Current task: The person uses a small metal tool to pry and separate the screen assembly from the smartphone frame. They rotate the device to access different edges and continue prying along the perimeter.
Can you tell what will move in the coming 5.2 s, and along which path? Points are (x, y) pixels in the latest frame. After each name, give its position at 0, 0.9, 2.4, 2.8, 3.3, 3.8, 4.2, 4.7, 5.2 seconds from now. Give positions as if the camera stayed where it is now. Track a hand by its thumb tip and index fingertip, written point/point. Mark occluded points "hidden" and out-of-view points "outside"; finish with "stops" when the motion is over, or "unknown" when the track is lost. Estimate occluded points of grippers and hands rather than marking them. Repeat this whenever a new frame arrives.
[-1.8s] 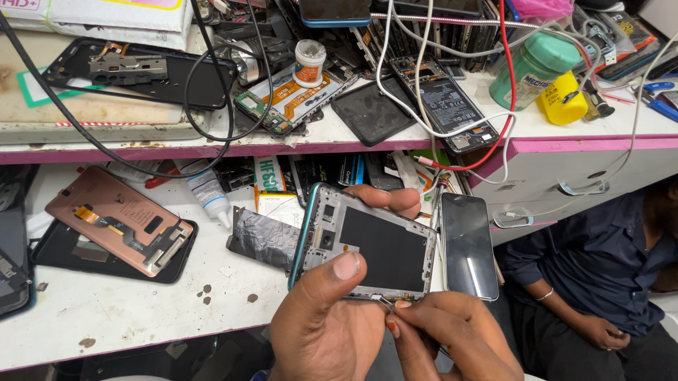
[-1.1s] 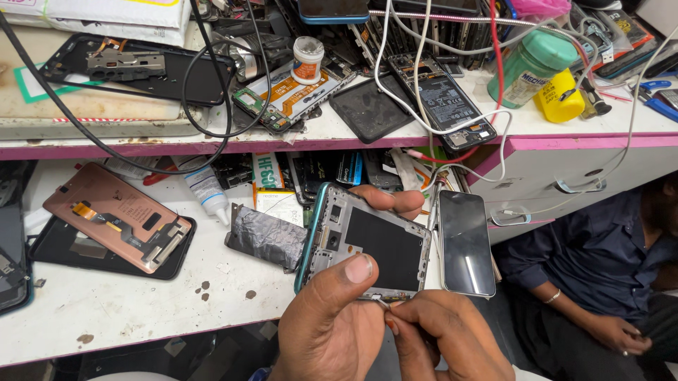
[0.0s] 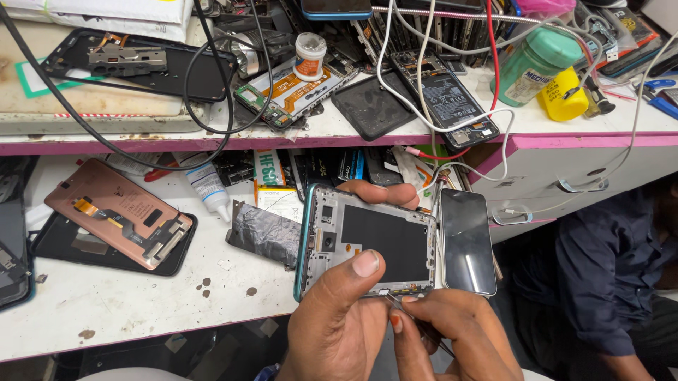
left hand: (368, 256)/(378, 208) (369, 257)/(389, 211) (368, 260)/(389, 216) (354, 252)/(377, 211) (366, 256)/(388, 209) (371, 260)/(395, 217) (368, 261)/(394, 214) (358, 257)/(379, 209) (361, 257)/(381, 210)
right hand: (395, 312)/(411, 300) (395, 312)/(404, 302) (389, 320)/(397, 309) (389, 315)/(403, 306) (387, 316)/(403, 303) (391, 317)/(402, 301) (391, 315)/(399, 306) (392, 313)/(403, 305) (390, 313)/(405, 304)

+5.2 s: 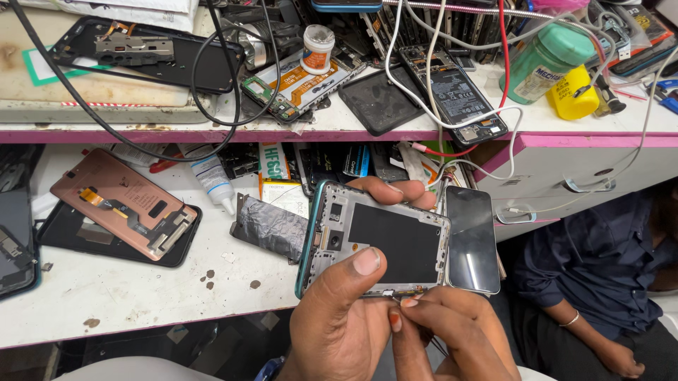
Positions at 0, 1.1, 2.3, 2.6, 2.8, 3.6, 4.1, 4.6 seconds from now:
teal-edged smartphone frame: (374, 239) (391, 239) (427, 227) (436, 227) (444, 232) stops
metal tweezers: (413, 319) (417, 309) (449, 283) stops
left hand: (372, 254)/(391, 206) (393, 249)/(407, 198) (397, 235)/(394, 178) (403, 241)/(403, 183) (413, 246)/(411, 186) (408, 242)/(408, 187) (405, 244)/(405, 186) (402, 240)/(402, 183)
right hand: (395, 310)/(411, 302) (413, 307)/(418, 299) (444, 292)/(463, 282) (451, 292)/(473, 284) (449, 292)/(470, 284) (459, 281)/(469, 278) (456, 291)/(465, 281) (452, 288)/(457, 284)

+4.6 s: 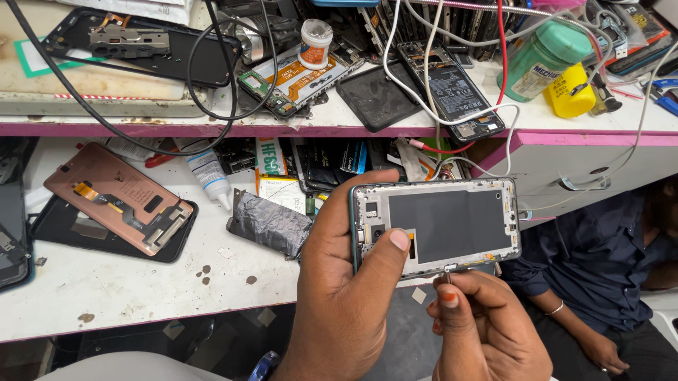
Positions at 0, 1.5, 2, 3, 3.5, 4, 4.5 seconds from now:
teal-edged smartphone frame: (435, 228) (432, 223) (438, 222) (441, 216) (420, 206) (402, 196) (395, 190)
metal tweezers: (448, 283) (444, 280) (449, 280) (439, 281) (426, 295) (412, 342) hidden
left hand: (398, 236)/(398, 179) (396, 235)/(378, 171) (402, 235)/(377, 166) (413, 236)/(424, 206) (397, 224)/(409, 197) (379, 210)/(390, 186) (374, 204)/(384, 181)
right hand: (447, 284)/(453, 280) (448, 283)/(449, 274) (453, 283)/(451, 275) (440, 282)/(436, 278) (421, 297)/(422, 290) (413, 343)/(418, 326) (451, 327)/(459, 316)

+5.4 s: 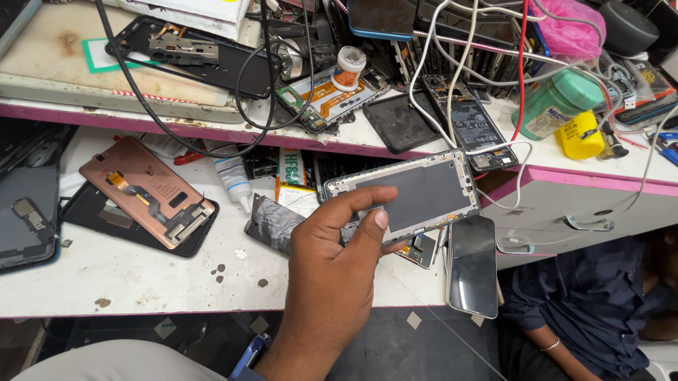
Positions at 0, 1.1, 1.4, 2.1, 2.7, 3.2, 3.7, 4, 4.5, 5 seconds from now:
teal-edged smartphone frame: (403, 200) (427, 212) (420, 209) (405, 200) (415, 207) (426, 208) (457, 232) (437, 216) (432, 216) (436, 221)
metal tweezers: hidden (423, 302) (432, 308) (441, 312) (445, 284) (435, 305) (449, 305) (432, 300) (430, 307) (424, 310)
left hand: (386, 211)/(398, 195) (391, 223)/(423, 200) (384, 222)/(417, 197) (370, 214)/(397, 186) (380, 219)/(407, 194) (382, 225)/(410, 193) (398, 234)/(437, 214) (371, 221)/(412, 202) (369, 220)/(409, 203) (379, 227)/(418, 207)
right hand: (489, 332)/(496, 318) (411, 319)/(437, 308) (423, 318)/(441, 309) (424, 304)/(438, 306) (440, 291)/(455, 287) (422, 300)/(432, 302) (433, 295)/(448, 294) (438, 299)/(435, 285) (423, 307)/(441, 295) (431, 300)/(425, 285)

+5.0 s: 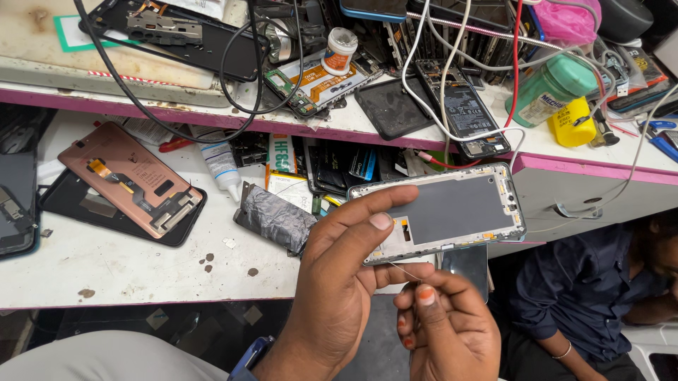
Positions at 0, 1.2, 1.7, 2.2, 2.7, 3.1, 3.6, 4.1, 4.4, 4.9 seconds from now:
metal tweezers: (420, 303) (424, 307) (422, 305) (421, 305) (419, 307) (420, 307) (419, 307) (412, 309) (411, 292) (404, 289)
left hand: (377, 219)/(417, 199) (385, 223)/(422, 200) (385, 221)/(420, 198) (384, 220)/(418, 200) (383, 222)/(415, 201) (385, 223)/(419, 202) (388, 224)/(422, 205) (393, 227)/(423, 204) stops
right hand: (427, 293)/(421, 278) (443, 288)/(425, 279) (440, 287)/(420, 281) (439, 291)/(419, 286) (439, 292)/(420, 285) (439, 290)/(421, 284) (438, 293)/(423, 283) (428, 295)/(411, 288) (404, 300)/(412, 286) (400, 304)/(407, 288)

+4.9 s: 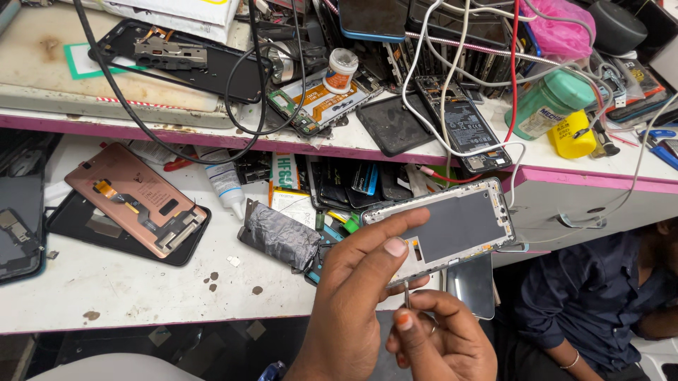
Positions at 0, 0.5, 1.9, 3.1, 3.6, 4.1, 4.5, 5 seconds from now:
teal-edged smartphone frame: (439, 232) (441, 234) (439, 234) (447, 259) (440, 267) (436, 260) (438, 259) (400, 224)
metal tweezers: (408, 304) (409, 304) (408, 316) (442, 302) (449, 308) (448, 303) (448, 302) (470, 316)
left hand: (394, 245)/(426, 222) (392, 239)/(429, 222) (399, 248)/(430, 225) (438, 287)/(442, 280) (445, 315)/(444, 294) (447, 314)/(443, 274) (452, 308)/(446, 271) (390, 244)/(398, 228)
right hand: (403, 319)/(411, 303) (406, 319)/(412, 305) (416, 314)/(402, 305) (451, 311)/(438, 298) (457, 317)/(446, 304) (453, 313)/(448, 295) (453, 313)/(450, 297) (479, 323)/(468, 310)

